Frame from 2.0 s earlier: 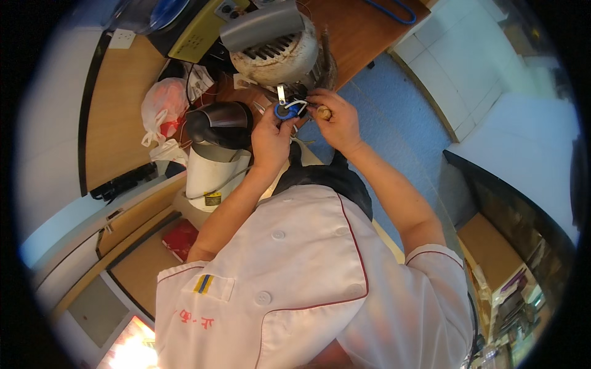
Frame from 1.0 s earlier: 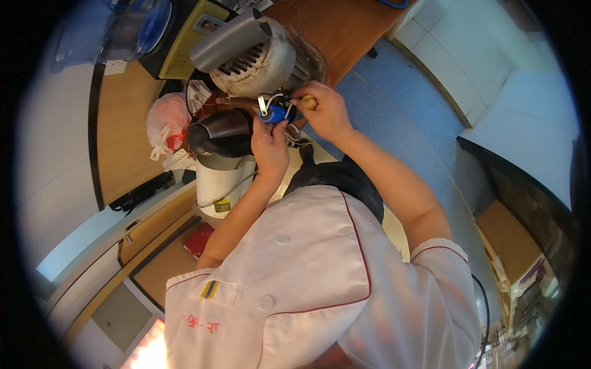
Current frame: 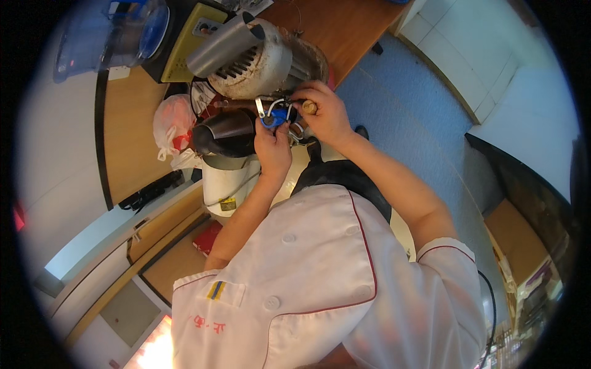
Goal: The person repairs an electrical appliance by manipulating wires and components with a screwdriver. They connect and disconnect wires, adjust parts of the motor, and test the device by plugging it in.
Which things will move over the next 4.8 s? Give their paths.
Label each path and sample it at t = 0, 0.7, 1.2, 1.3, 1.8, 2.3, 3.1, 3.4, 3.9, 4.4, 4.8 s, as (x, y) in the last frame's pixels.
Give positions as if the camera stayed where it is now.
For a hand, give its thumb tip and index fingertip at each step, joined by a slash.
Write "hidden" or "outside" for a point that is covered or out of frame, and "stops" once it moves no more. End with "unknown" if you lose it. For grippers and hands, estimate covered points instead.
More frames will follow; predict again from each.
wooden-handled screwdriver: (309, 107) (322, 127) (371, 143) (367, 149) (364, 163) (367, 156) (306, 127) (312, 119) (317, 131) (322, 141) (321, 142)
blue cylindrical capacitor: (275, 117) (279, 117) (274, 120) (274, 120) (274, 120) (274, 120) (276, 118) (280, 120) (280, 122) (284, 129) (284, 129)
bundled gray power cord: (297, 134) (296, 135) (269, 146) (268, 148) (264, 154) (267, 152) (290, 148) (290, 148) (290, 148) hidden hidden
left hand: (284, 120)/(276, 119) (282, 130)/(271, 117) (260, 162)/(266, 145) (255, 163)/(262, 150) (220, 158)/(224, 159) (238, 167)/(240, 157) (289, 124)/(270, 103) (293, 127)/(277, 106) (293, 125)/(279, 106) (294, 135)/(279, 104) (292, 135)/(281, 107)
right hand: (297, 107)/(296, 97) (304, 130)/(308, 118) (355, 144)/(358, 140) (352, 149)/(355, 145) (350, 166)/(354, 162) (346, 155)/(349, 151) (305, 125)/(293, 99) (306, 118)/(298, 105) (313, 125)/(301, 115) (316, 136)/(304, 123) (314, 135)/(302, 123)

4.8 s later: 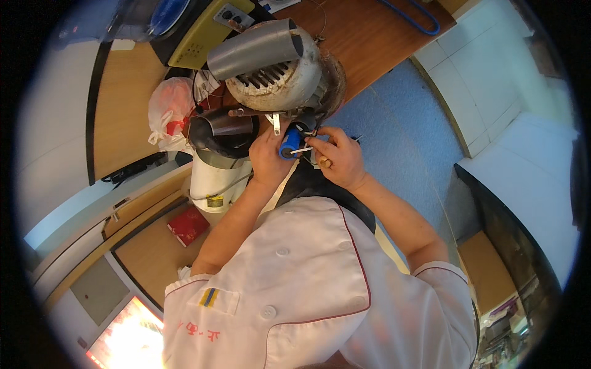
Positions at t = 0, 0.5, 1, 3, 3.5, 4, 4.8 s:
wooden-handled screwdriver: (325, 162) (327, 165) (325, 162) (336, 133) (332, 132) (337, 129) (359, 123)
left hand: (295, 147)/(291, 119) (298, 148)/(289, 120) (298, 146)/(289, 117) (301, 142)/(287, 126) (304, 142)/(290, 125) (309, 140)/(295, 120) (315, 147)/(299, 116)
right hand: (319, 154)/(310, 140) (320, 155)/(311, 141) (319, 152)/(310, 137) (324, 132)/(322, 123) (325, 131)/(321, 124) (332, 127)/(326, 121) (345, 123)/(343, 118)

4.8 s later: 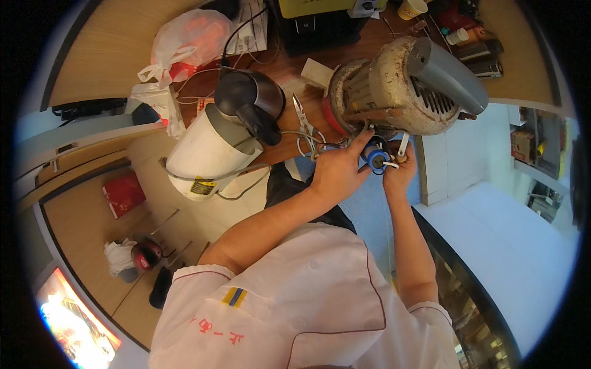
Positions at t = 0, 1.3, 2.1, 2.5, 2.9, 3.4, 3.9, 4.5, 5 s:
wooden-handled screwdriver: (401, 158) (392, 165) (395, 166) (395, 167) (404, 162) (409, 168) (414, 191) (398, 184) (374, 178)
blue cylindrical capacitor: (376, 158) (376, 148) (376, 147) (377, 149) (380, 153) (378, 151) (370, 144) (360, 137) (348, 141)
left hand: (365, 167)/(367, 130) (370, 160)/(362, 130) (370, 159)/(366, 129) (359, 158)/(361, 135) (348, 141)/(353, 128) (357, 153)/(355, 127) (374, 168)/(363, 127) (372, 156)/(366, 130) (358, 152)/(358, 126)
right hand: (385, 151)/(389, 147) (380, 159)/(375, 139) (378, 159)/(379, 139) (380, 159)/(384, 144) (388, 153)/(390, 142) (396, 158)/(396, 149) (442, 195)/(427, 190) (405, 206)/(405, 189) (376, 197)/(374, 183)

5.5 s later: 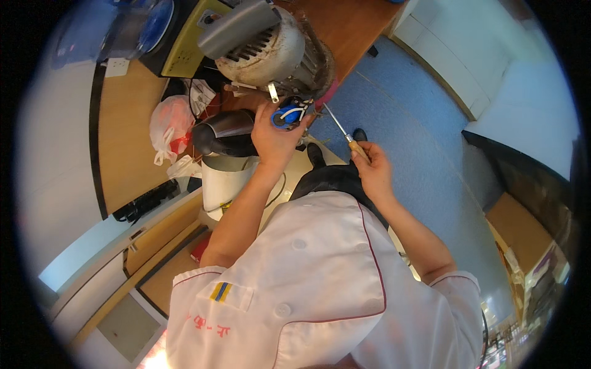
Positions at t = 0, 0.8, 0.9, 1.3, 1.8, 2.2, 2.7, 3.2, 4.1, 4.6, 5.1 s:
wooden-handled screwdriver: (349, 139) (339, 140) (339, 141) (343, 141) (344, 141) (343, 142) (343, 142) (344, 143) (374, 137) (384, 142) (394, 153)
bundled gray power cord: (302, 143) (302, 143) (302, 143) (302, 143) (302, 143) (302, 143) (302, 143) (302, 143) (290, 133) (286, 137) (285, 136)
left hand: (303, 116)/(283, 100) (310, 115)/(287, 92) (308, 115)/(286, 93) (304, 115)/(286, 95) (308, 117)/(287, 94) (307, 116)/(288, 93) (303, 120)/(282, 95) (304, 117)/(282, 98) (267, 156)/(267, 145) (246, 148)/(248, 145) (237, 131)/(243, 123)
right hand: (353, 151)/(354, 145) (347, 150)/(344, 145) (348, 149)/(344, 144) (351, 149)/(348, 144) (352, 150)/(349, 144) (352, 150)/(348, 144) (352, 152)/(349, 145) (354, 151)/(350, 145) (364, 144)/(368, 150) (373, 150)/(377, 154) (384, 159)/(388, 163)

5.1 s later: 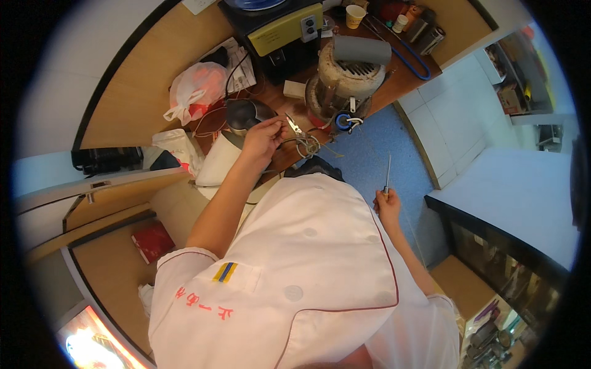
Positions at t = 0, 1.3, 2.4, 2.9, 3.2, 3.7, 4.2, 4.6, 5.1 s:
wooden-handled screwdriver: (386, 188) (391, 220) (386, 191) (383, 190) (383, 184) (377, 185) (327, 159) (348, 152) (349, 155)
left hand: (279, 121)/(285, 117) (298, 114)/(296, 116) (336, 160)/(340, 147) (329, 151)/(331, 149) (315, 140)/(321, 141) (313, 141)/(314, 143) (321, 152)/(323, 155) (322, 152)/(326, 152) (324, 154)/(328, 154)
right hand: (377, 190)/(378, 194) (382, 219)/(383, 223) (373, 191)/(375, 197) (371, 190)/(372, 197) (369, 182)/(370, 190) (362, 186)/(365, 189) (324, 167)/(327, 154) (334, 157)/(337, 157) (335, 157)/(337, 161)

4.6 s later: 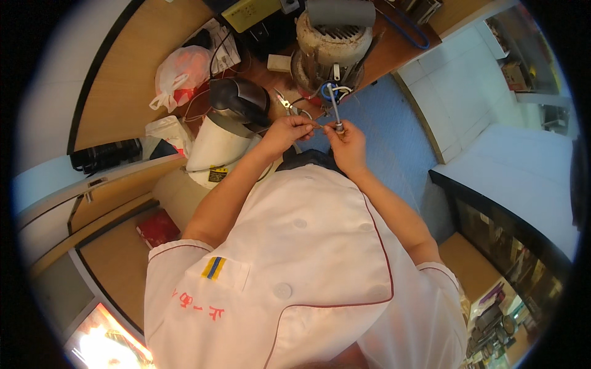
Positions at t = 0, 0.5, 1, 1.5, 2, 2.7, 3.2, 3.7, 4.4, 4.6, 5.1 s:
wooden-handled screwdriver: (339, 125) (341, 128) (318, 138) (338, 132) (339, 137) (332, 138) (338, 136) (335, 137) (336, 135) (335, 135) (320, 143)
left hand: (311, 126)/(316, 126) (313, 128)/(318, 127) (310, 136)/(315, 133) (317, 137)/(319, 133) (320, 143)/(321, 138) (318, 140)/(319, 137) (318, 140)/(318, 135) (315, 136)/(318, 136) (313, 139)/(316, 136) (309, 141)/(313, 138) (314, 139)/(315, 134)
right hand: (324, 130)/(328, 130) (325, 131)/(328, 135) (320, 144)/(319, 133) (323, 138)/(330, 138) (325, 142)/(330, 140) (328, 143)/(331, 140) (325, 141)/(327, 144) (325, 142)/(327, 137) (323, 139)/(325, 140) (321, 139)/(323, 143) (327, 144)/(323, 137)

